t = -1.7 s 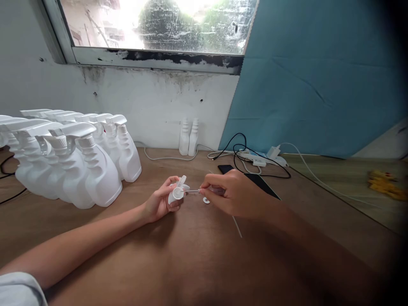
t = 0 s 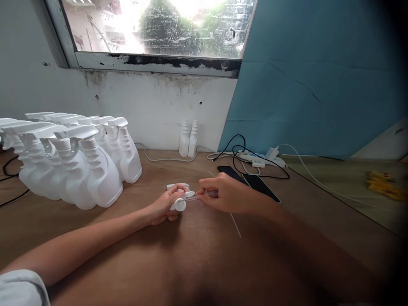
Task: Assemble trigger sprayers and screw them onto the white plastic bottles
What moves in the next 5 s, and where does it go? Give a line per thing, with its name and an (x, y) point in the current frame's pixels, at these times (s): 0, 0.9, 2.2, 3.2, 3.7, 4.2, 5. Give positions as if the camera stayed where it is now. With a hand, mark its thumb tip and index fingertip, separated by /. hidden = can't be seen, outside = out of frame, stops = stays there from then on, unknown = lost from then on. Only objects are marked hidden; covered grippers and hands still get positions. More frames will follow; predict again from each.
small screwdriver: (203, 196) (199, 194) (205, 191) (207, 205) (208, 198) (205, 187) (211, 190)
white trigger sprayer head: (181, 201) (178, 195) (183, 200) (176, 186) (179, 204) (180, 205) (177, 205)
white ring gasket: hidden hidden hidden (198, 229) (199, 207) stops
left hand: (185, 189)/(185, 193) (182, 186)/(182, 189) (186, 187)/(186, 192) (181, 185)/(181, 175) (182, 205)/(185, 194) (181, 202)/(180, 196) (102, 169)/(96, 164)
right hand: (201, 196)/(208, 201) (198, 195)/(202, 199) (205, 194)/(208, 198) (212, 202)/(216, 206) (213, 198)/(214, 202) (212, 192)/(202, 189) (216, 198)/(209, 197)

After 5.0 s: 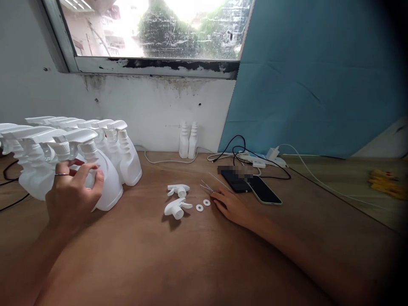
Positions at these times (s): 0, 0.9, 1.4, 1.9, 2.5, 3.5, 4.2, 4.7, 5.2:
small screwdriver: (211, 191) (216, 192) (219, 193) stops
white plastic bottle: (105, 180) (104, 179) (175, 161) (216, 150) (218, 162) (171, 140) (177, 140) stops
white trigger sprayer head: (80, 137) (91, 138) (194, 124) (251, 97) (246, 97) hidden hidden (376, 66) (198, 151)
thin white dip tube: hidden hidden hidden hidden hidden hidden hidden (282, 142) (242, 191)
left hand: (101, 172)/(94, 166) (108, 178)/(90, 169) (170, 173)/(168, 163) (218, 161)/(205, 147) (219, 159)/(210, 157) (165, 137)/(168, 136) (177, 142)/(173, 140) (177, 140)/(173, 139) (194, 143)/(198, 145)
right hand: (216, 200)/(209, 198) (218, 194)/(213, 186) (199, 161)/(194, 144) (244, 109)/(232, 111) (242, 111)/(228, 117) unknown

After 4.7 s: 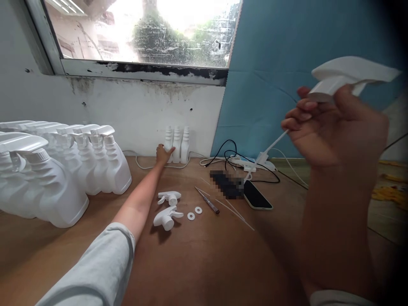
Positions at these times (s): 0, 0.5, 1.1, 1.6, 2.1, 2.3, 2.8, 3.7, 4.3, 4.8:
small screwdriver: (208, 201) (208, 201) (208, 201) (205, 201) (194, 188) (190, 219) (191, 224) (182, 229) (174, 221) (178, 226)
white plastic bottle: (169, 144) (161, 148) stops
white trigger sprayer head: (349, 78) (188, 159) (154, 193) (183, 236) (171, 210) (170, 213) (171, 215) (175, 218) (168, 210) (165, 213)
thin white dip tube: (268, 150) (231, 207) (233, 211) (237, 229) stops
left hand: (169, 146)/(165, 144) (183, 150)/(188, 152) (158, 191)/(159, 180) (183, 227)/(190, 227) (173, 198)/(177, 201) (172, 199)/(172, 207) unknown
right hand: (344, 86)/(303, 93) (191, 160)/(202, 169) (201, 172)/(203, 182) (202, 197)/(208, 199) (202, 188)/(196, 188) (199, 216)/(191, 217) (201, 220)/(192, 224) (206, 251)/(195, 246) (189, 228)/(190, 236) (188, 223)/(188, 229)

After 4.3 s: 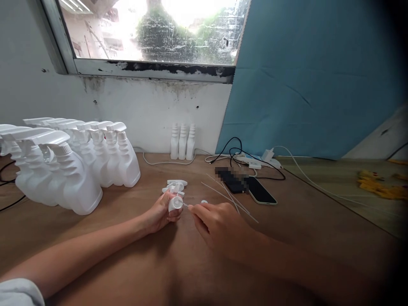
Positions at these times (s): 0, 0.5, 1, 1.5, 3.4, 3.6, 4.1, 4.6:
small screwdriver: (188, 207) (193, 208) (201, 215) hidden (202, 191) (200, 190) (200, 191) (208, 198)
white trigger sprayer head: (176, 202) (174, 206) (179, 214) (174, 191) (172, 207) stops
white plastic bottle: (80, 185) (80, 185) (80, 185) (80, 185) (80, 185) (80, 185) (92, 197) (106, 212)
white trigger sprayer head: (50, 138) (50, 138) (50, 138) (50, 138) (50, 138) (50, 138) (80, 141) (119, 146)
left hand: (179, 198)/(179, 201) (180, 195)/(178, 204) (187, 206)/(184, 204) (180, 195)/(178, 188) (154, 174)/(152, 168) unknown

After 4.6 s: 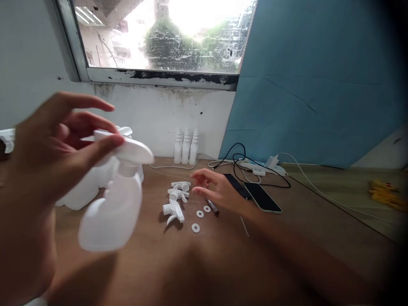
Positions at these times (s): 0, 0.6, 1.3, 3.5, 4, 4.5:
white plastic bottle: (113, 212) (232, 168) (240, 178) (157, 144) (164, 145) (170, 147)
white trigger sprayer head: (127, 151) (290, 125) (317, 119) hidden hidden (389, 87)
left hand: (138, 153)/(124, 111) (227, 217)/(215, 157) (216, 219)/(229, 176) (160, 146)/(152, 144) unknown
right hand: (193, 190)/(193, 180) (262, 125)/(262, 132) (325, 127)/(263, 142) unknown

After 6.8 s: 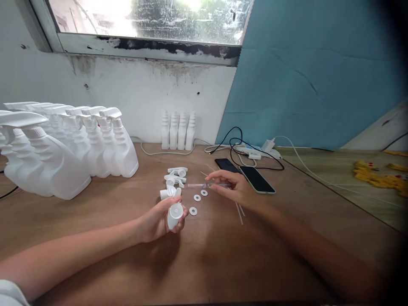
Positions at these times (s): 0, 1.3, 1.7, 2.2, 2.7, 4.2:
small screwdriver: (210, 185) (211, 239) (217, 234) (216, 222) (214, 214) (206, 181)
white trigger sprayer head: (175, 212) (176, 215) (175, 217) (177, 218) (177, 222) (161, 180)
left hand: (181, 196)/(180, 206) (185, 198)/(181, 210) (185, 200)/(179, 210) (187, 202)/(181, 210) (190, 206)/(187, 214) (164, 169)/(161, 170)
right hand: (211, 186)/(209, 183) (210, 250)/(216, 253) (212, 236)/(219, 246) (214, 224)/(219, 231) (216, 208)/(224, 217) (204, 194)/(205, 190)

